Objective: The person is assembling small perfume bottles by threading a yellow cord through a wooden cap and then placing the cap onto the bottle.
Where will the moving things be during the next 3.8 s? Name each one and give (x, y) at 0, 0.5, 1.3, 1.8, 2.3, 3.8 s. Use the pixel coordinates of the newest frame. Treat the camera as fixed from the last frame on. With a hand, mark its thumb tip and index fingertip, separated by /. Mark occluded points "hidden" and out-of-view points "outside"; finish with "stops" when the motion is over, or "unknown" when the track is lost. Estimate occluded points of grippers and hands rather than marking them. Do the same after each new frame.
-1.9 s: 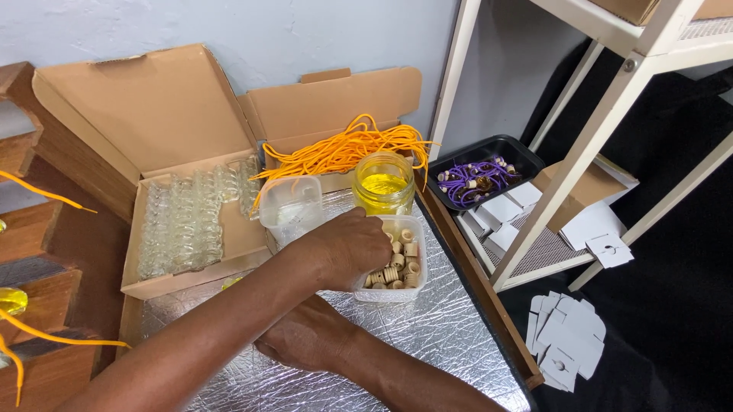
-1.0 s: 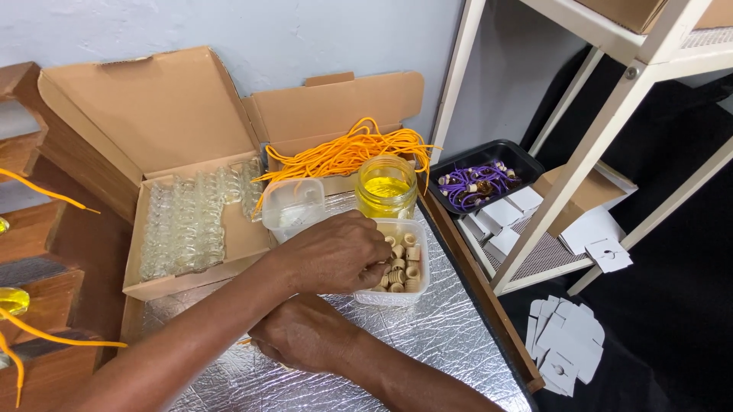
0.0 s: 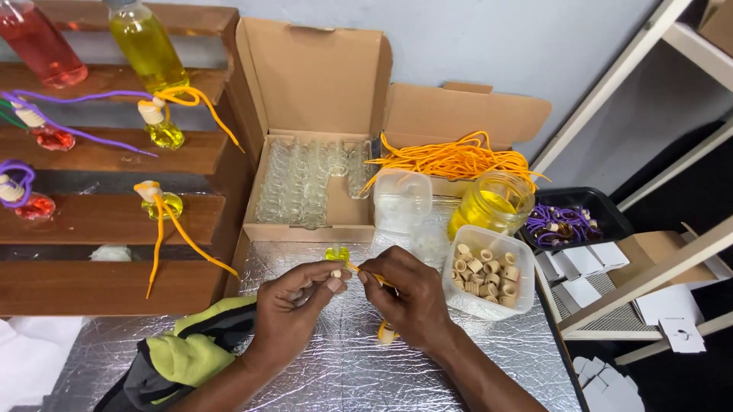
yellow-orange cord: (378, 278) (367, 287) (366, 289) (382, 339) (393, 346) (349, 335)
ribbed wooden cap: (387, 335) (380, 334) (379, 337) (382, 347) (384, 375) (360, 294)
small wooden bead: (337, 274) (333, 276) (343, 286) (344, 288) hidden hidden
left hand: (339, 284)/(342, 266) (334, 283)/(343, 267) (345, 296)/(345, 279) (346, 295)/(340, 286) (343, 306)/(342, 305) (342, 315)/(352, 296)
right hand: (362, 276)/(359, 269) (351, 287)/(349, 285) (349, 289)/(347, 289) (346, 290)/(342, 293) (346, 308)/(344, 311) (359, 278)/(351, 278)

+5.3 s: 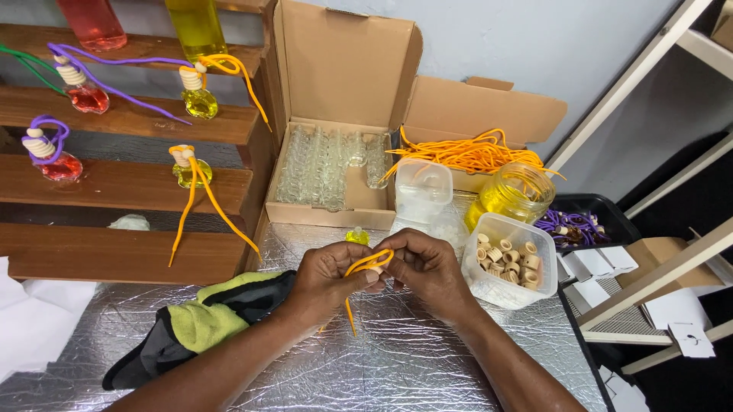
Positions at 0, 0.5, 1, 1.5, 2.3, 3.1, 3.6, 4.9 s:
yellow-orange cord: (360, 265) (355, 256) (357, 255) (357, 252) (356, 252) (354, 274) (355, 270) (390, 300)
ribbed wooden cap: (373, 270) (374, 260) (373, 261) (374, 261) (371, 267) (367, 261) (361, 255) (369, 260)
left hand: (381, 275)/(381, 259) (370, 265)/(380, 256) (373, 261)/(383, 253) (368, 259)/(372, 262) (369, 257)/(379, 260) (361, 251)/(365, 245) (363, 253)/(369, 242) (362, 253)/(374, 249)

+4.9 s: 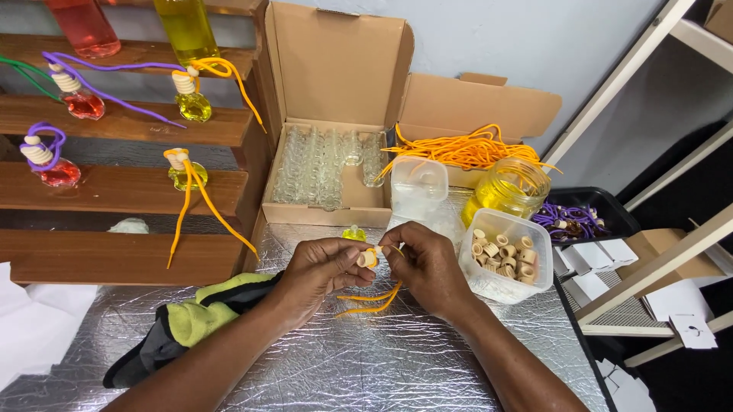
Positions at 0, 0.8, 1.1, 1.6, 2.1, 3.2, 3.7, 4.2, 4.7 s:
small glass bottle of yellow perfume: (354, 235) (354, 235) (354, 235) (354, 235) (354, 235) (354, 235) (354, 235) (354, 235) (368, 256)
yellow-orange cord: (387, 299) (385, 309) (386, 308) (391, 306) (392, 301) (399, 298) (393, 284) (393, 278) (394, 249)
ribbed wooden cap: (366, 260) (362, 265) (360, 264) (344, 262) (345, 265) (382, 243) (391, 237) (394, 233) (384, 240)
left hand: (358, 253)/(371, 248) (371, 267)/(370, 258) (367, 265)/(366, 260) (363, 267)/(360, 258) (363, 268)/(356, 249) (320, 228)/(309, 210) (327, 227)/(294, 193) (341, 250)/(340, 217) (369, 260)/(370, 248)
right hand: (388, 254)/(383, 250) (378, 265)/(373, 265) (375, 266)/(371, 265) (382, 264)/(379, 267) (374, 274)/(371, 265) (385, 255)/(374, 234) (396, 245)/(384, 223) (395, 242)/(392, 224) (390, 243)/(378, 228)

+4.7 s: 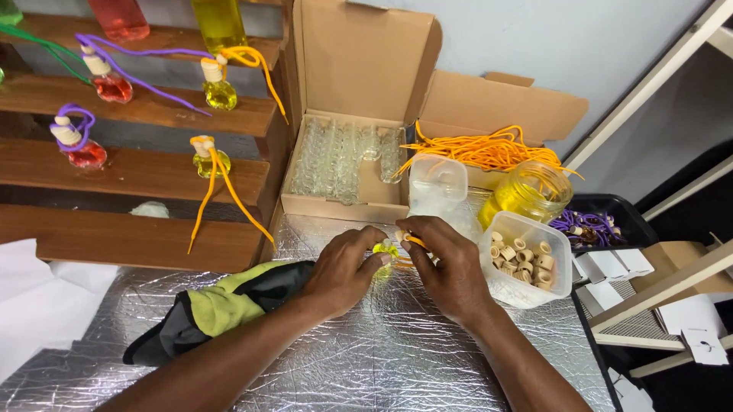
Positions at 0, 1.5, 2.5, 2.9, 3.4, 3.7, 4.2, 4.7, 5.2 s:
small glass bottle of yellow perfume: (384, 252) (374, 258) (375, 257) (376, 264) stops
yellow-orange cord: (411, 247) (393, 260) hidden hidden (405, 261) (406, 261) (407, 260) (408, 260) (403, 254)
ribbed wooden cap: (402, 237) hidden (386, 254) stops
left hand: (384, 256)/(385, 244) (380, 263)/(385, 251) (381, 262)/(390, 249) (379, 274)/(384, 261) (378, 274)/(388, 243) (380, 270)/(388, 242) (386, 270)/(389, 256) (389, 264)/(388, 261) (390, 273)/(388, 262)
right hand: (407, 241)/(396, 225) (391, 259)/(374, 249) (390, 250)/(381, 242) (389, 259)/(378, 256) (389, 262)/(387, 255) (387, 258)/(382, 249) (383, 255)/(378, 247) (389, 255)/(391, 255) (386, 259)/(388, 255)

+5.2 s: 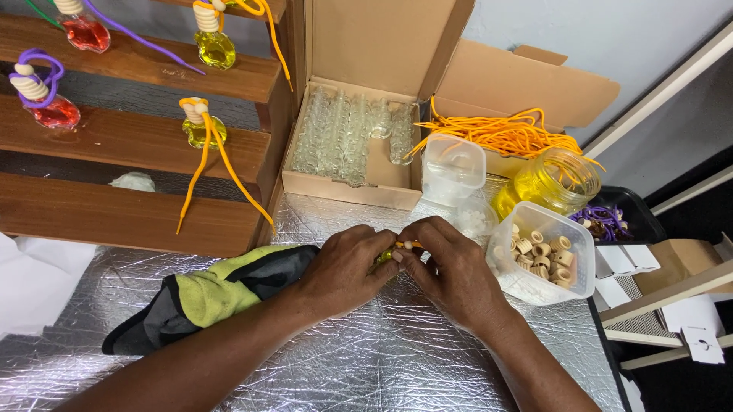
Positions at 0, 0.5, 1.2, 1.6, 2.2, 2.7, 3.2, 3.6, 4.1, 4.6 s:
yellow-orange cord: (417, 245) (418, 259) (419, 277) (413, 291) (419, 292) (419, 293) (419, 304) (420, 304) (414, 301) (422, 278)
left hand: (399, 264)/(397, 251) (390, 261)/(396, 248) (396, 258)/(397, 244) (390, 260)/(395, 242) (389, 260)/(393, 241) (389, 258)/(395, 242) (394, 260)/(396, 244) (390, 255)/(396, 239) stops
right hand: (398, 249)/(400, 245) (400, 248)/(397, 237) (406, 248)/(405, 246) (398, 256)/(398, 229) (399, 252)/(401, 234) (405, 251)/(406, 249) (403, 250)/(420, 260) (404, 252)/(405, 244) (404, 250)/(399, 237) (411, 251)/(401, 226)

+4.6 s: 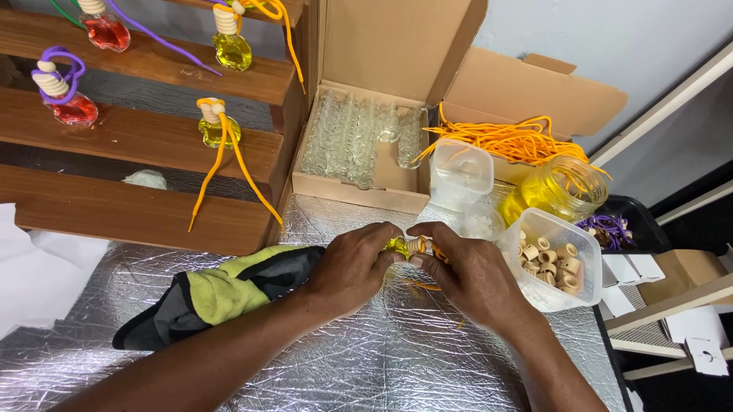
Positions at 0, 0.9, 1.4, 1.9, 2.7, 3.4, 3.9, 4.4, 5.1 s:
small glass bottle of yellow perfume: (396, 246) (394, 254) (400, 260) (400, 256) (389, 238) (393, 236) (394, 243) (394, 264) (401, 258)
yellow-orange cord: (429, 282) (415, 298) (419, 310) (418, 306) (440, 265) (410, 275) (423, 291) (453, 332) (450, 262)
ribbed wooden cap: (413, 246) (411, 257) hidden hidden (401, 229) (403, 227) (405, 238) (403, 252) (405, 252)
small wooden bead: (423, 245) hidden hidden hidden (407, 225) (410, 226) (416, 238) (414, 247) (417, 247)
left hand: (397, 254)/(402, 241) (400, 263)/(404, 248) (408, 273)/(401, 253) (406, 268)/(397, 248) (400, 245)/(391, 230) (400, 242)/(405, 225) (407, 251)/(406, 231) (395, 271)/(422, 228) (415, 257)/(421, 251)
right hand: (419, 255)/(410, 229) (412, 247)/(426, 264) (410, 246)/(429, 270) (412, 243)/(425, 266) (418, 256)/(419, 272) (394, 284)/(406, 285) (416, 248)/(419, 244) (419, 249)/(424, 258) (427, 251)/(428, 274)

